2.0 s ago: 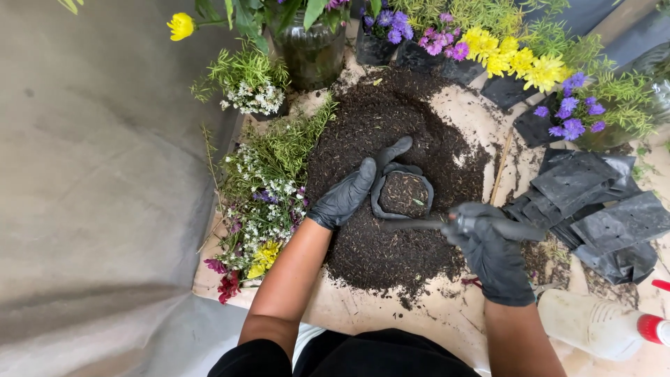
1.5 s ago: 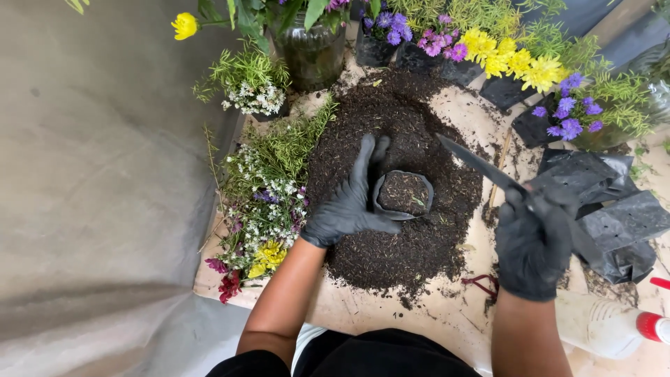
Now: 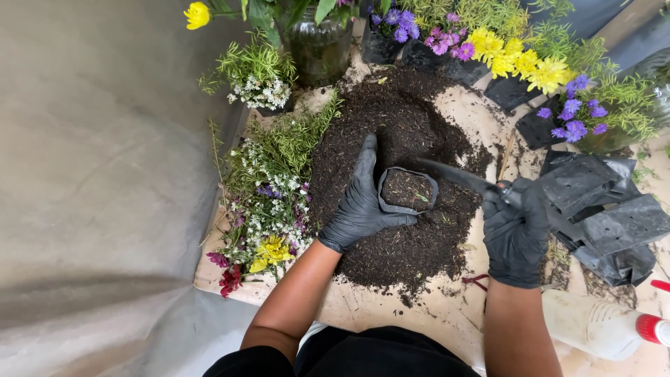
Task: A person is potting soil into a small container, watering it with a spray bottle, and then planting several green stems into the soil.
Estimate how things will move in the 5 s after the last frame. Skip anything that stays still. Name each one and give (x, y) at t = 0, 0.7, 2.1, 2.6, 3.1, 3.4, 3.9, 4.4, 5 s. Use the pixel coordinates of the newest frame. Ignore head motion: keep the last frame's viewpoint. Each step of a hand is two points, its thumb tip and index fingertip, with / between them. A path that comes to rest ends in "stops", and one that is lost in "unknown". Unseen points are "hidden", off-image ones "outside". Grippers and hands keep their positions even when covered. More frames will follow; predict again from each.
black garden trowel: (496, 192) (485, 187) (494, 224) (484, 219) (514, 192) (482, 187) (501, 190) (466, 223) (503, 221)
left hand: (418, 218)/(370, 142) (418, 217)/(371, 140) (415, 223)/(384, 149) (416, 223)/(389, 153) (414, 226)/(382, 157) stops
right hand: (527, 192)/(516, 186) (505, 180)/(496, 172) (510, 219)/(508, 217) (503, 215)/(496, 208) (531, 194)/(534, 187) (498, 187)/(493, 169) (522, 190)/(515, 176) (475, 268)/(449, 253) (494, 226)/(503, 224)

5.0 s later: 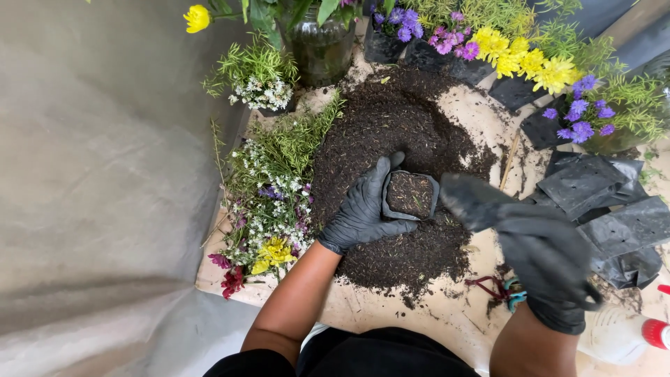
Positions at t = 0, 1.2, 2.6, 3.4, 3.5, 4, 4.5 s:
black garden trowel: (508, 223) (499, 212) (478, 213) (487, 229) (482, 224) (491, 209) (484, 201)
right hand: (499, 228)/(508, 226) (520, 223)/(510, 206) (507, 225)/(499, 203) (514, 235)/(508, 228) (511, 232)/(503, 221) (516, 219)/(516, 211) (505, 223)/(502, 212)

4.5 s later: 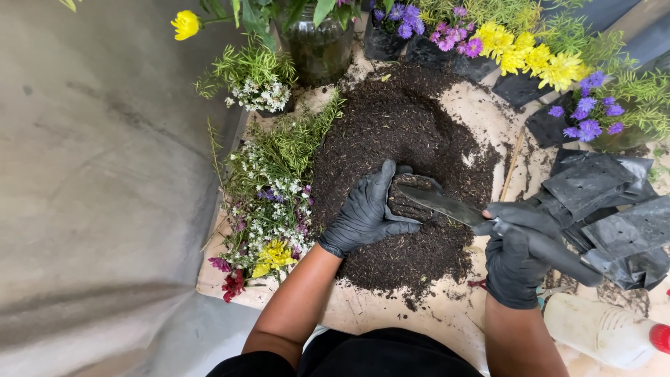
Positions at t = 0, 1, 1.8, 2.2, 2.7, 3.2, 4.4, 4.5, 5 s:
black garden trowel: (490, 224) (492, 247) (480, 283) stops
white spray bottle with red trigger: (608, 332) (608, 332) (611, 349) (595, 334) (552, 305) (549, 295) (537, 280) (541, 283) (553, 304)
left hand: (420, 227)/(390, 161) (414, 229)/(388, 163) (407, 240)/(378, 168) (414, 236)/(386, 163) (416, 232)/(389, 161) stops
right hand: (511, 229)/(507, 217) (500, 284)/(467, 261) (646, 319)/(662, 288) (557, 315)/(556, 293) (488, 255)/(472, 210) (482, 248)/(474, 200) (482, 228)/(471, 206) (484, 230)/(476, 198) (482, 249)/(477, 217)

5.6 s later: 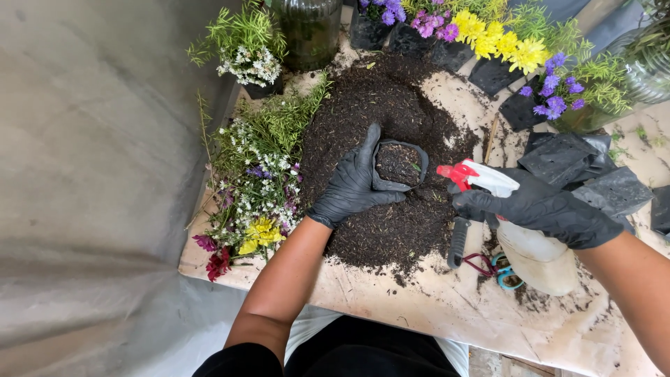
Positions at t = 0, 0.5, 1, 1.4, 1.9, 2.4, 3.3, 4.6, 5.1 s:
white spray bottle with red trigger: (530, 244) (520, 245) (524, 241) (536, 246) (529, 234) (503, 225) (527, 243) (526, 237) (523, 241)
right hand: (465, 204)/(446, 170) (456, 208)/(441, 173) (447, 206)/(435, 174) (464, 208)/(454, 177) (464, 193)/(458, 167) (449, 192)/(439, 159) (464, 203)/(451, 173) (460, 199)/(450, 173) (454, 201)/(451, 192)

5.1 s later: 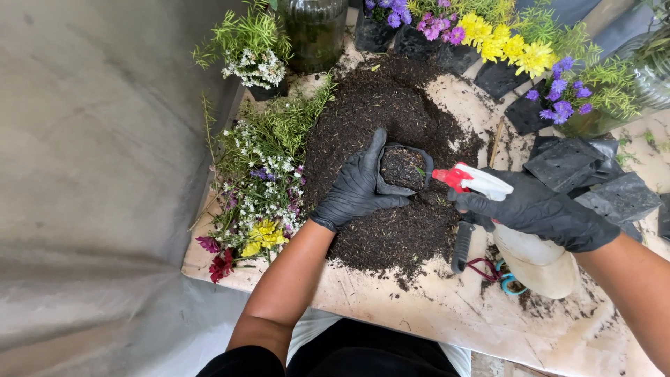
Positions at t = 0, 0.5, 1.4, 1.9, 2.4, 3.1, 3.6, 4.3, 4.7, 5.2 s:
black garden trowel: (465, 230) (465, 230) (465, 230) (465, 230) (465, 230) (465, 230) (472, 221) (484, 215) stops
white spray bottle with red trigger: (529, 247) (511, 240) (517, 242) (571, 266) (585, 315) (577, 253) stops
left hand: (405, 203)/(381, 132) (406, 203)/(380, 132) (406, 202)/(380, 130) (404, 204)/(379, 131) (399, 204)/(371, 132) (403, 206)/(376, 131) (374, 189)/(364, 133) (325, 134)/(336, 118) (267, 160)/(273, 134) (284, 159)/(284, 150)
right hand: (459, 206)/(456, 196) (459, 195)/(446, 173) (463, 189)/(452, 189) (574, 228)/(555, 232) (654, 296)/outside (657, 237)/outside (439, 246)/(437, 230) (441, 250)/(428, 240) (447, 247)/(429, 237) (452, 257)/(444, 239)

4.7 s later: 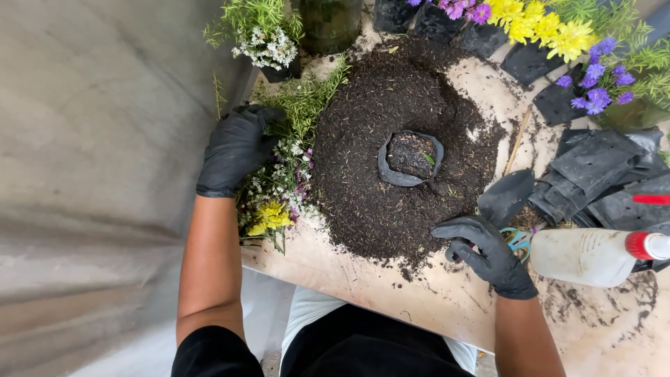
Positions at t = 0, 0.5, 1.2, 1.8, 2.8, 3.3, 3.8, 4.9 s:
green leafy stem: hidden hidden hidden (335, 120) (474, 226) (469, 230) stops
left hand: (277, 140)/(283, 113) (290, 138)/(291, 129) (307, 131)/(298, 111) (326, 135)/(312, 92) (432, 231)/(435, 195) (436, 225)/(439, 215) (436, 227)/(441, 217) (436, 226)/(439, 221)
right hand: (455, 238)/(438, 227) (461, 249)/(455, 230) (455, 239)/(444, 224) (464, 239)/(443, 234) (463, 223)/(466, 217) (452, 227)/(462, 216) (458, 228)/(462, 220) (459, 229)/(463, 221)

